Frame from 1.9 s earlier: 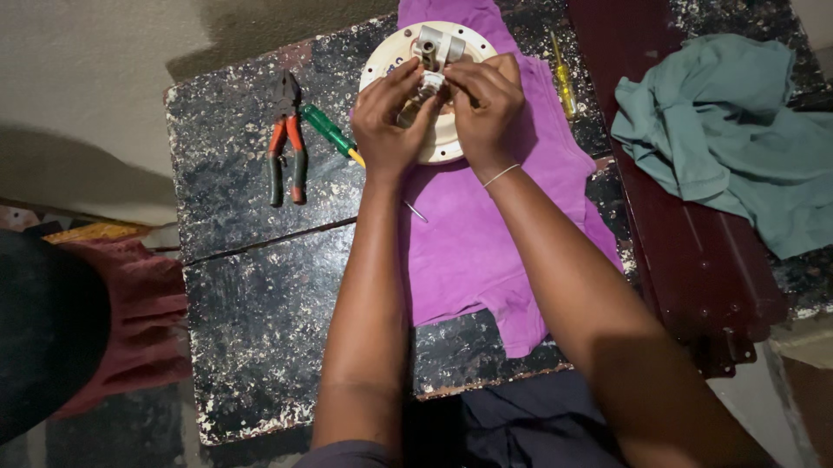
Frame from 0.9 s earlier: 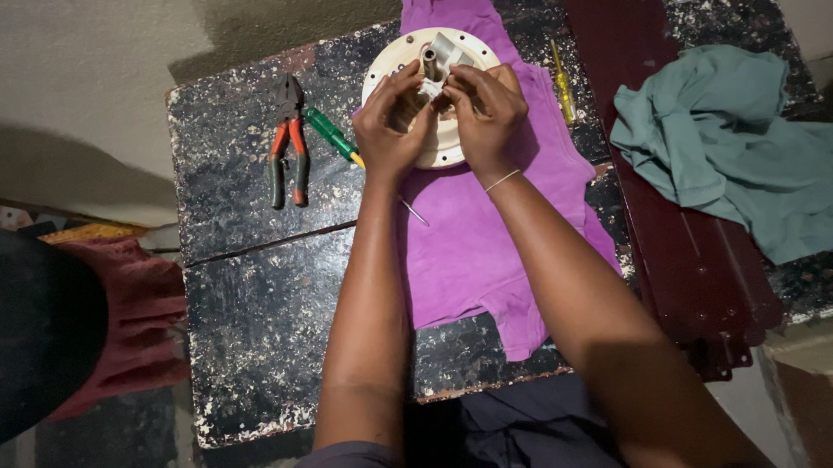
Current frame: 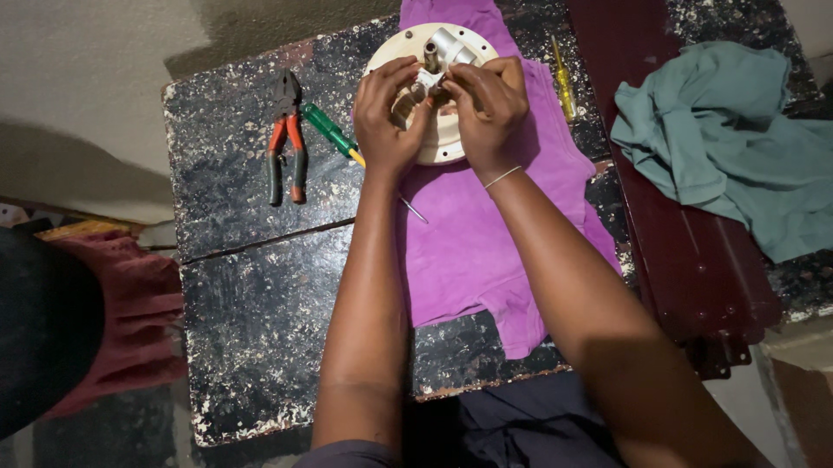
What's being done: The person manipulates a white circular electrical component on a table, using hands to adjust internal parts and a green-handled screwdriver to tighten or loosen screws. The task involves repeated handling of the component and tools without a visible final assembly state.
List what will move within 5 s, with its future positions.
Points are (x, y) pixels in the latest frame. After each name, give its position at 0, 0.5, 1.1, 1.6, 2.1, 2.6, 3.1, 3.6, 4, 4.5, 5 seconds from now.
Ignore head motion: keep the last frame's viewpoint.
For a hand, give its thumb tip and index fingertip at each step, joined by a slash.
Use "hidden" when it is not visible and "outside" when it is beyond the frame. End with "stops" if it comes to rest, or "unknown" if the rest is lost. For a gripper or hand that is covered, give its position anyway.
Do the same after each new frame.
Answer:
left hand: (428, 98)/(418, 69) (428, 99)/(417, 71) (416, 81)/(425, 63) (431, 52)/(433, 31) (428, 55)/(438, 42) stops
right hand: (452, 82)/(454, 65) (454, 78)/(456, 61) (453, 81)/(454, 71) (447, 91)/(449, 83) (440, 97)/(447, 94) (441, 100)/(448, 99) (442, 92)/(456, 102) (442, 92)/(440, 84) stops

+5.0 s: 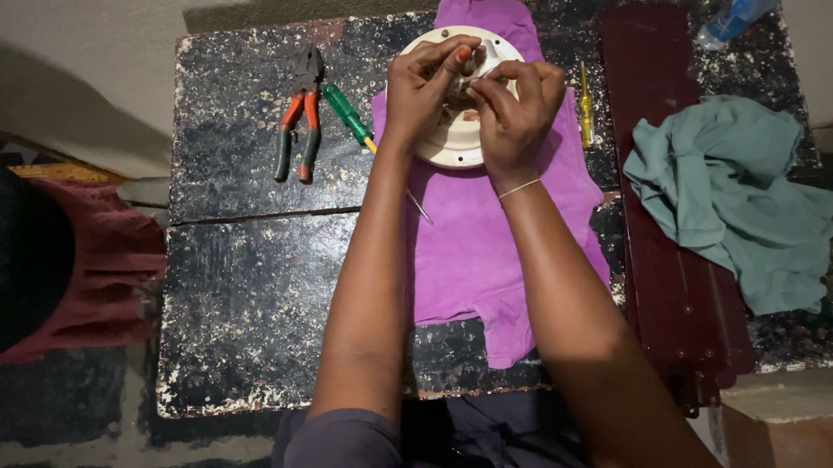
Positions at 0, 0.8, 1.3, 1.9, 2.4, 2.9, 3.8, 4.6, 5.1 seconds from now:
left hand: (466, 52)/(472, 39) (467, 54)/(475, 41) (467, 52)/(475, 41) (468, 53)/(475, 42) (468, 53)/(476, 42) (469, 53)/(477, 42) (458, 90)/(450, 57) (463, 84)/(449, 49) (461, 84)/(452, 49)

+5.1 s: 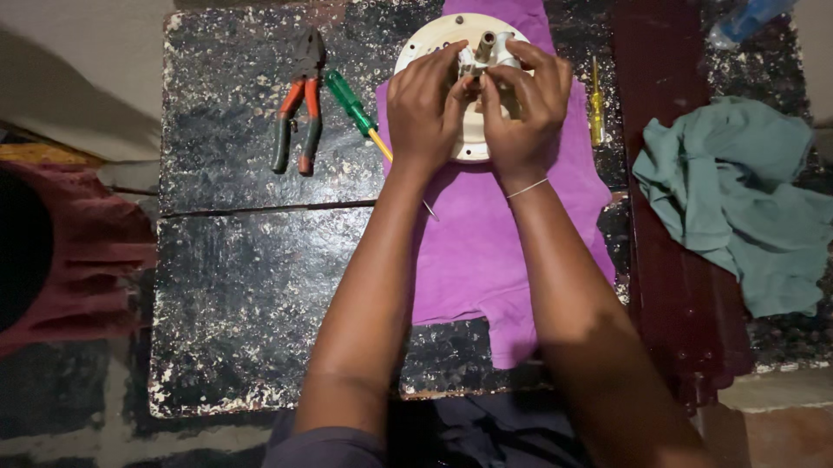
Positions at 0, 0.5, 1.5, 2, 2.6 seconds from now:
green-handled screwdriver: (371, 131) (371, 131) (371, 131) (355, 109) (360, 97)
right hand: (485, 78)/(494, 72) (487, 75)/(493, 70) (357, 88)/(350, 59) (347, 102)/(345, 92) (349, 108)/(356, 90)

